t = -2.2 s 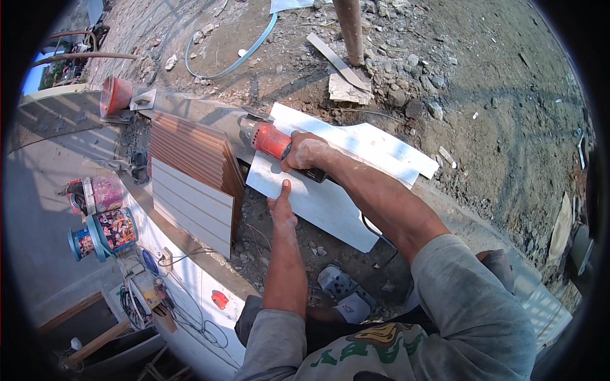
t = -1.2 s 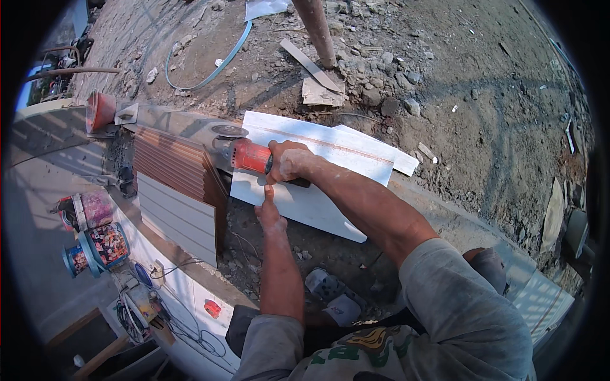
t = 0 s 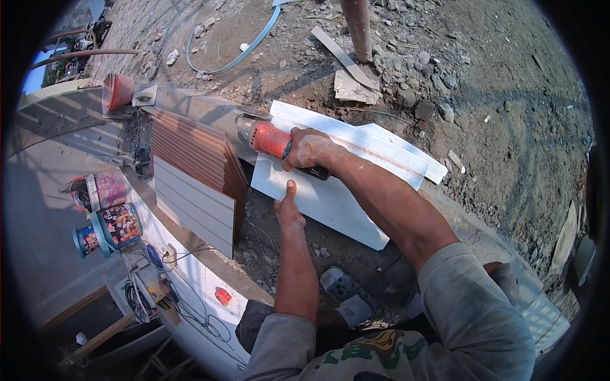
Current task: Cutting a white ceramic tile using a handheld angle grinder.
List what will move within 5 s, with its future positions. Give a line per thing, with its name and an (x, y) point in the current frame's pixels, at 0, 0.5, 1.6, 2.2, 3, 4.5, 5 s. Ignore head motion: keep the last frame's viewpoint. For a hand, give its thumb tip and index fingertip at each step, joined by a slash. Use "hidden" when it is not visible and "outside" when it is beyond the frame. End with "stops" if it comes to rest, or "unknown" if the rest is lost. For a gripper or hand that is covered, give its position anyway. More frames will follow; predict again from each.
red angle grinder: (274, 141) (273, 141) (272, 140) (273, 139) (275, 139) (286, 140) (289, 141)
right hand: (290, 168)/(298, 150) (289, 168)/(298, 152) (287, 167)/(295, 152) (286, 166)/(296, 151) (290, 168)/(297, 153) (304, 169)/(309, 155) (306, 170)/(314, 153)

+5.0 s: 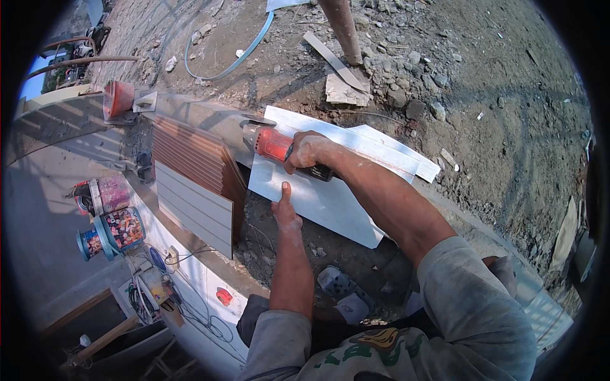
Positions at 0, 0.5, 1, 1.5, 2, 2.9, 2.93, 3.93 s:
red angle grinder: (277, 146) (281, 148) (284, 150) (283, 150) (285, 150) (293, 151) (293, 151) (300, 153)

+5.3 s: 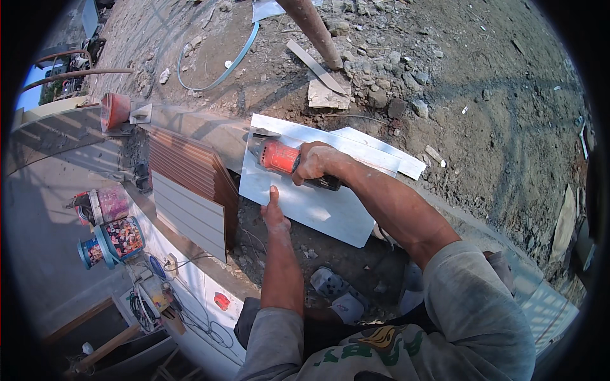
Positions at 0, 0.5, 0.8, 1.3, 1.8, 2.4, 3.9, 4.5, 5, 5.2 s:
red angle grinder: (282, 158) (286, 160) (288, 160) (290, 162) (295, 163) (301, 167) (312, 170) (314, 172) (318, 171) (319, 171)
right hand: (302, 184)/(307, 171) (305, 186)/(311, 173) (306, 186)/(314, 172) (310, 187)/(316, 176) (316, 189)/(320, 176) (321, 193)/(327, 177) (333, 199)/(338, 177) (335, 200)/(341, 176) (340, 200)/(345, 176) (340, 200)/(345, 176)

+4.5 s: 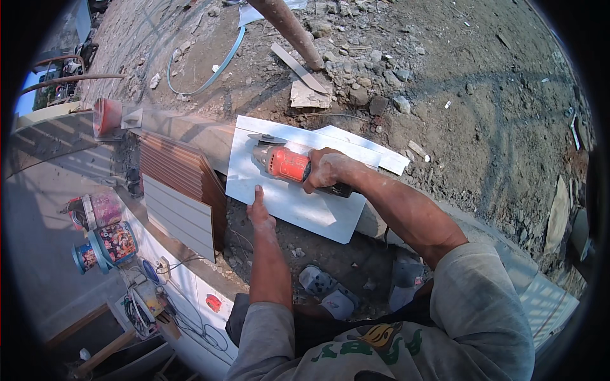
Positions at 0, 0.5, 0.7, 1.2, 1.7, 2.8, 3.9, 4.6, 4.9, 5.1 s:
red angle grinder: (291, 166) (295, 165) (296, 165) (299, 167) (303, 168) (311, 172) (325, 176) (332, 176) stops
right hand: (311, 192)/(318, 170) (316, 192)/(322, 169) (316, 192)/(322, 169) (319, 194)/(326, 171) (324, 195)/(329, 171) (334, 196)/(338, 177) (348, 202)/(349, 179) (354, 203)/(355, 179) stops

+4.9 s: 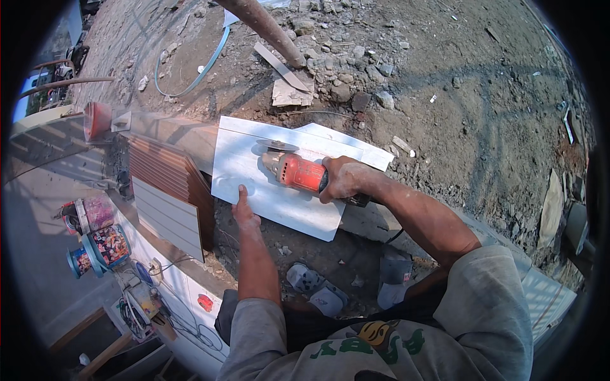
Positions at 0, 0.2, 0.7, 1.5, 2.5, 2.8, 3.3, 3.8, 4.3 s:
red angle grinder: (306, 174) (307, 175) (313, 175) (320, 177) (325, 179) (331, 179) (331, 179) (337, 180) (340, 181)
right hand: (328, 202)/(329, 179) (331, 201)/(332, 178) (336, 202)/(339, 176) (344, 203)/(346, 177) (347, 204)/(350, 177) (354, 204)/(354, 176) (354, 204)/(352, 176) (359, 205)/(360, 178) (361, 207)/(363, 179)

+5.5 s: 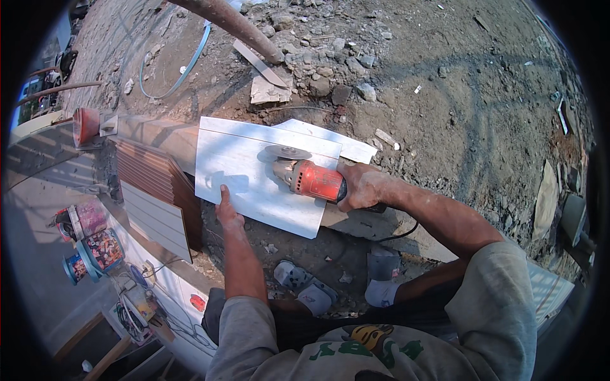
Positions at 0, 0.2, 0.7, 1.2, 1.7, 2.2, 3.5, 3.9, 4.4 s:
red angle grinder: (321, 183) (324, 183) (331, 183) (337, 184) (339, 185) (348, 188) (366, 192) (373, 193) (379, 194)
right hand: (345, 206)/(344, 178) (348, 207)/(345, 178) (356, 208)/(354, 181) (360, 208)/(358, 183) (364, 210)/(362, 183) (372, 211)/(369, 186) (390, 216)/(386, 189) (395, 215)/(391, 190) (401, 218)/(397, 190)

